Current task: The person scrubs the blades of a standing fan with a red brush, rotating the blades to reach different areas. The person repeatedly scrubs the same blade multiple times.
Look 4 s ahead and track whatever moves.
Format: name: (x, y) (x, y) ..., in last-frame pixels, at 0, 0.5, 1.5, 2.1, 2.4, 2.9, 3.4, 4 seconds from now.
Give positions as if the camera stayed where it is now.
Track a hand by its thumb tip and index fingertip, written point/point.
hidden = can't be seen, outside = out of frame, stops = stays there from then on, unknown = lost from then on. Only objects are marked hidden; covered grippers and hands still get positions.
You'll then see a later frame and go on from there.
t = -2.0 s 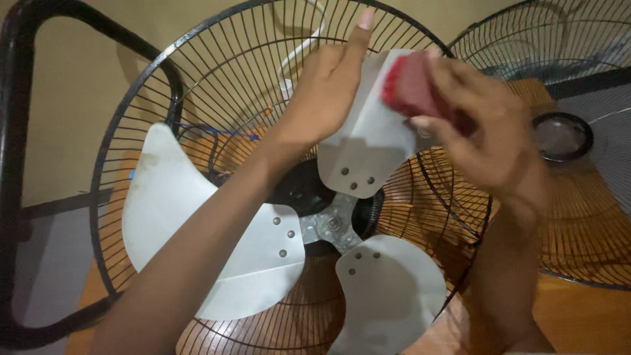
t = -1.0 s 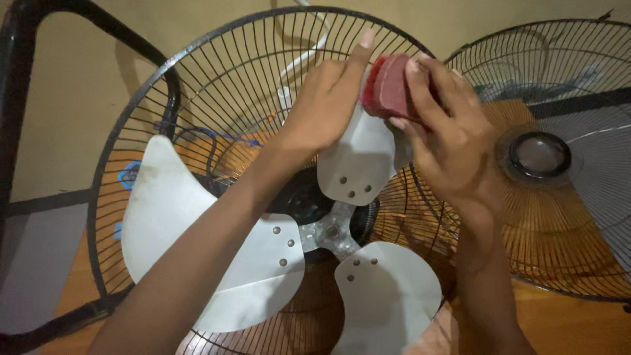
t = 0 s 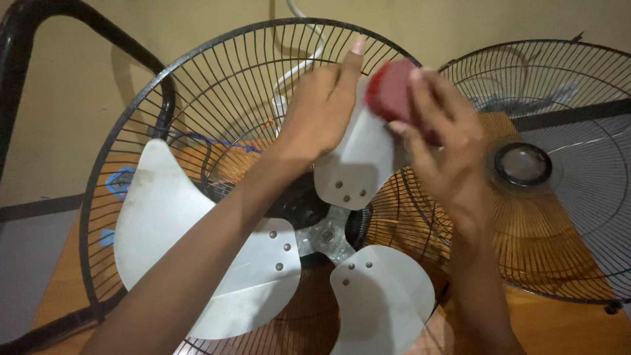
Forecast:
red scrub brush: (400, 99) (411, 97) (413, 95) (421, 93) (398, 113) (401, 104) stops
left hand: (356, 45)/(350, 90) (356, 60)/(340, 66) (345, 54)/(333, 81) (345, 56)/(332, 87) (357, 52)/(332, 95) (363, 62)/(344, 101) (367, 65)/(349, 100) (376, 71)/(349, 102)
right hand: (396, 126)/(416, 73) (400, 124)/(424, 71) (402, 120)/(426, 66) (411, 118)/(435, 68) (396, 141)/(407, 89) (398, 136)/(413, 85) (391, 133)/(406, 82) (398, 135)/(413, 84)

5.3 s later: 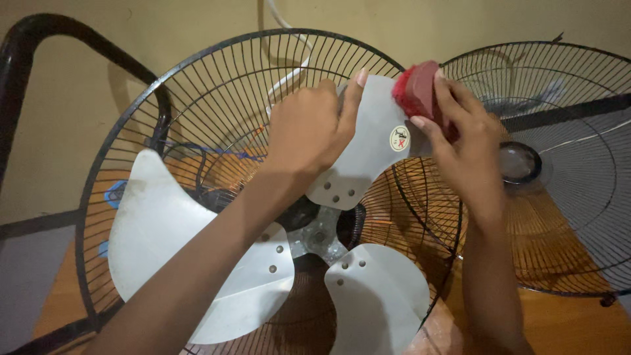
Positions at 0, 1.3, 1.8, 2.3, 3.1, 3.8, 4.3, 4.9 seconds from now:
red scrub brush: (424, 99) (414, 107) (429, 120) (428, 116) (409, 104) (419, 107) (417, 103) (437, 114)
right hand: (413, 120)/(431, 73) (400, 133)/(425, 76) (410, 146)/(436, 84) (408, 140)/(434, 87) (400, 135)/(417, 82) (409, 140)/(437, 76) (410, 134)/(433, 74) (428, 141)/(450, 89)

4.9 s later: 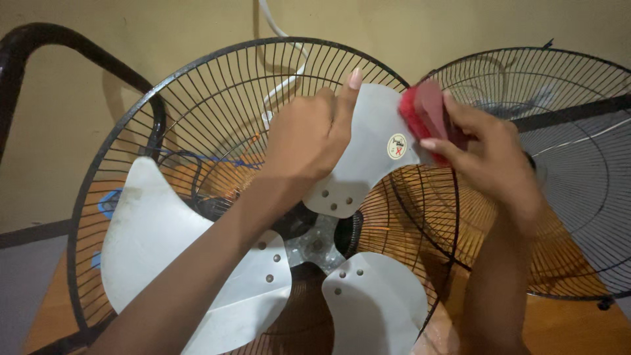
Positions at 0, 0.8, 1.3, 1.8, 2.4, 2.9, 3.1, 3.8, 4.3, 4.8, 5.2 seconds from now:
red scrub brush: (432, 116) (368, 100) (430, 131) (422, 111) (399, 122) (188, 210) (194, 202) (178, 225) (175, 174) (183, 172) (193, 139)
white three-blade fan rotor: (317, 245) (314, 244) (321, 242) (316, 246) (275, 251) (299, 245) (295, 250) (291, 255) (294, 247) (298, 252) (294, 257)
left hand: (356, 79)/(334, 121) (335, 72)/(339, 122) (337, 75)/(332, 128) (337, 75)/(334, 121) (141, 201)/(124, 208) (178, 250)/(126, 221) (174, 256)/(129, 222) (174, 263)/(126, 225) stops
right hand: (424, 143)/(444, 92) (362, 129)/(383, 81) (418, 156)/(437, 113) (411, 132)/(427, 86) (395, 142)/(404, 92) (201, 237)/(173, 201) (209, 235)/(184, 195) (185, 236)/(179, 194) (177, 223)/(167, 166) (190, 216)/(178, 174) (201, 188)/(184, 147)

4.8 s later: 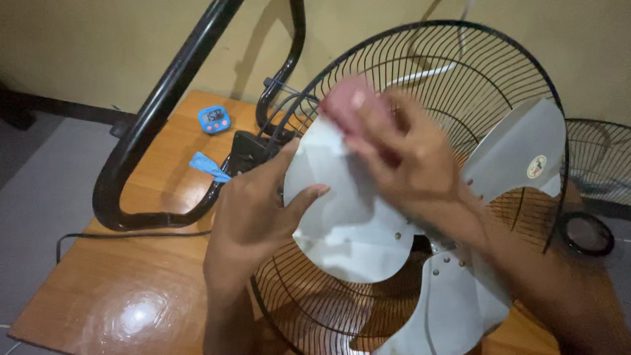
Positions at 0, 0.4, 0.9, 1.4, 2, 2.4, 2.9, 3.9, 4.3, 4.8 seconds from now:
red scrub brush: (361, 113) (386, 88) (563, 155) (549, 165) (558, 145) (522, 180) (389, 93) (367, 104) (350, 142) (373, 114)
white three-blade fan rotor: (438, 224) (433, 227) (435, 222) (428, 216) (429, 218) (481, 219) (431, 216) (432, 219) (436, 221) (438, 221)
left hand: (326, 190)/(300, 139) (325, 190)/(304, 139) (326, 231)/(264, 175) (469, 77)/(412, 76) (563, 117)/(487, 133) (361, 138)/(333, 120) (334, 188)/(305, 159) (343, 194)/(294, 140) (350, 210)/(295, 140) (348, 223)/(295, 145)
right hand: (347, 154)/(354, 114) (367, 134)/(373, 92) (553, 163)/(598, 117) (524, 188)/(567, 139) (532, 168)/(572, 132) (509, 206)/(546, 164) (377, 130)/(390, 83) (360, 148)/(364, 103) (351, 165)/(351, 118) (356, 160)/(362, 117)

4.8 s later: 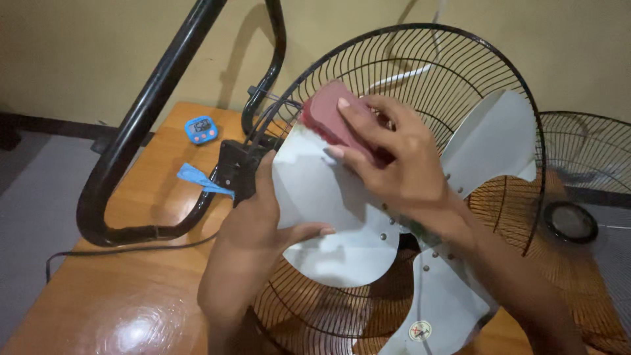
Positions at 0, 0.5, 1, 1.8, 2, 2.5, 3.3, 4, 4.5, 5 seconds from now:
red scrub brush: (343, 120) (334, 159) (555, 121) (534, 130) (561, 106) (557, 120) (524, 133) (509, 127) (538, 124) (528, 112)
white three-blade fan rotor: (419, 224) (415, 224) (438, 215) (420, 222) (418, 225) stops
left hand: (328, 230)/(273, 154) (327, 236)/(271, 154) (341, 247)/(279, 180) (506, 53)/(466, 96) (510, 58)/(468, 106) (515, 63)/(469, 111) (500, 54)/(458, 112) (495, 54)/(456, 115) (497, 53)/(453, 115) (488, 40)/(455, 113)
right hand: (330, 167)/(332, 124) (333, 185)/(332, 144) (554, 131)/(598, 89) (515, 151)/(547, 111) (534, 122)/(583, 85) (533, 131)/(573, 95) (496, 150)/(542, 106) (457, 182)/(528, 100) (485, 153)/(566, 95) (458, 165)/(545, 93)

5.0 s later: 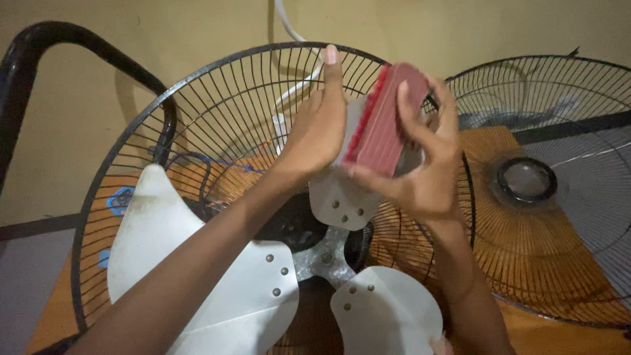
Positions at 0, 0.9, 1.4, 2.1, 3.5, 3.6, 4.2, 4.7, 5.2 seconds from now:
red scrub brush: (386, 120) (379, 142) (399, 134) (403, 123) (380, 123) (377, 104) (369, 84) (372, 89) (393, 143)
left hand: (328, 57)/(339, 130) (324, 62)/(338, 123) (326, 60)/(336, 115) (328, 63)/(330, 125) (315, 61)/(333, 120) (311, 64)/(328, 122) (309, 63)/(325, 126) (311, 67)/(328, 120) (314, 62)/(331, 126)
right hand: (344, 189)/(393, 98) (353, 209)/(385, 117) (376, 171)/(395, 112) (390, 146)/(405, 94) (367, 150)/(383, 96) (362, 128)/(377, 74) (350, 108)/(370, 54) (352, 113)/(372, 61) (377, 162)/(396, 112)

